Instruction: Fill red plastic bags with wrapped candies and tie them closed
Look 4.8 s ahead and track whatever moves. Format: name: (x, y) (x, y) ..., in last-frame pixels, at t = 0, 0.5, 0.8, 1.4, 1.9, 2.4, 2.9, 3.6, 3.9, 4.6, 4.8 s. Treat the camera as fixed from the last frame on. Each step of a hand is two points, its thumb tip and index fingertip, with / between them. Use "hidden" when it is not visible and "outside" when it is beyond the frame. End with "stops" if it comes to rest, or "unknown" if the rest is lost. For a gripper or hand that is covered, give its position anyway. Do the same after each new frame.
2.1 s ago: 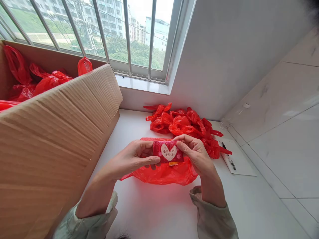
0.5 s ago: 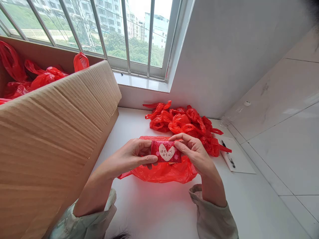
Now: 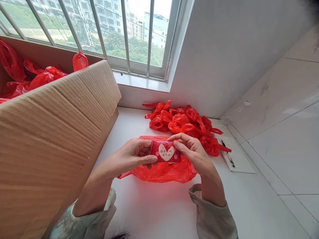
red plastic bag: (161, 170) (161, 170) (161, 170) (161, 170) (160, 162) (162, 159) (166, 158) (167, 170) stops
pink candy packet with a heart: (165, 151) (165, 151) (165, 151) (166, 151) (166, 151) (156, 155) hidden hidden hidden hidden hidden
dark red candy packet with a white label: hidden hidden hidden hidden (147, 150) (147, 150) (147, 151) (167, 146) (167, 149) (169, 153) (168, 145)
left hand: (161, 161)/(157, 162) (161, 159)/(154, 162) (160, 159)/(150, 163) (155, 146)/(154, 150) (138, 153)/(150, 148) (137, 144)/(148, 141) (137, 145)/(145, 150) (166, 154)/(163, 147) (167, 155)/(164, 159) (171, 159)/(165, 162) (169, 151)/(166, 157)
right hand: (174, 142)/(169, 143) (174, 142)/(167, 142) (174, 142)/(167, 142) (170, 146)/(166, 145) (171, 148)/(162, 148) (159, 153)/(155, 158) (148, 154)/(143, 150) (169, 145)/(167, 147) (172, 148)/(170, 146) (171, 144)/(172, 149) (172, 143)/(172, 149)

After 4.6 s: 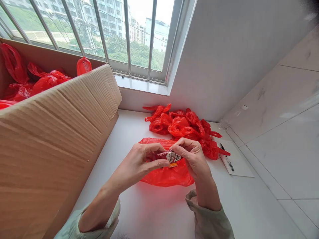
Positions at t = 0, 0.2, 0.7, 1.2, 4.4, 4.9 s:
red plastic bag: (166, 174) (166, 174) (166, 174) (166, 174) (156, 171) (167, 168)
dark red candy packet with a white label: (170, 157) (170, 149) (171, 152) (169, 151) (152, 176) hidden
small yellow wrapped candy: (173, 165) (173, 165) (173, 165) (173, 165) (169, 170) hidden
left hand: (171, 162)/(166, 165) (170, 154)/(166, 160) (169, 165)/(166, 160) (169, 164)/(168, 157) unknown
right hand: (171, 147)/(173, 152) (172, 146)/(172, 152) (174, 148)/(185, 160) (176, 147)/(182, 158) (211, 161)/(198, 161) (251, 162)/(249, 163)

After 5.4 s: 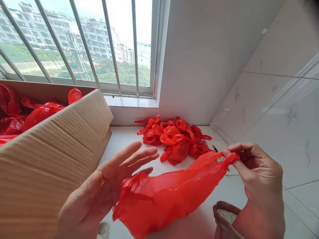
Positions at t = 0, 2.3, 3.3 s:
red plastic bag: (167, 196) (163, 201) (163, 201)
right hand: (228, 153)/(232, 152) (175, 169)/(177, 171) (162, 174)/(152, 171)

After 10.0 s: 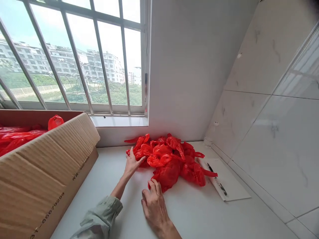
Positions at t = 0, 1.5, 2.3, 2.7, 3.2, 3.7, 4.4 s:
red plastic bag: (166, 175) (146, 199) (142, 215) (144, 224) (134, 207) (132, 217) (133, 219)
left hand: (143, 155)/(139, 150) (136, 202)/(136, 190) (115, 215)/(124, 209) (142, 217)/(141, 207) (112, 192)/(115, 187) (129, 198)/(132, 197) (93, 206)/(104, 196)
right hand: (144, 200)/(143, 198) (144, 213)/(141, 216) (159, 202)/(155, 202) (153, 205)/(153, 211) (165, 205)/(165, 208) (140, 193)/(142, 186) (165, 178)/(166, 171)

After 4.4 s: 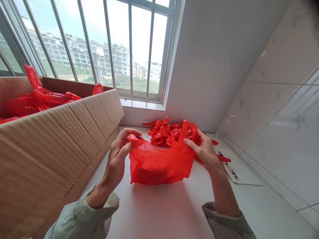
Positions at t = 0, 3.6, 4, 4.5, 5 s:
red plastic bag: (159, 163) (150, 186) (147, 186) (154, 174) (150, 187)
gold and red candy packet: hidden (158, 178) (160, 179) (144, 170) hidden
dark red candy packet with white print: hidden (152, 166) (152, 164) (154, 194) (160, 173)
left hand: (135, 141)/(140, 139) (154, 168)/(150, 171) (156, 157)/(155, 166) (147, 197)/(146, 197) unknown
right hand: (186, 139)/(186, 136) (173, 171)/(169, 172) (174, 174)/(168, 174) (159, 173)/(153, 166) (173, 175)/(170, 178)

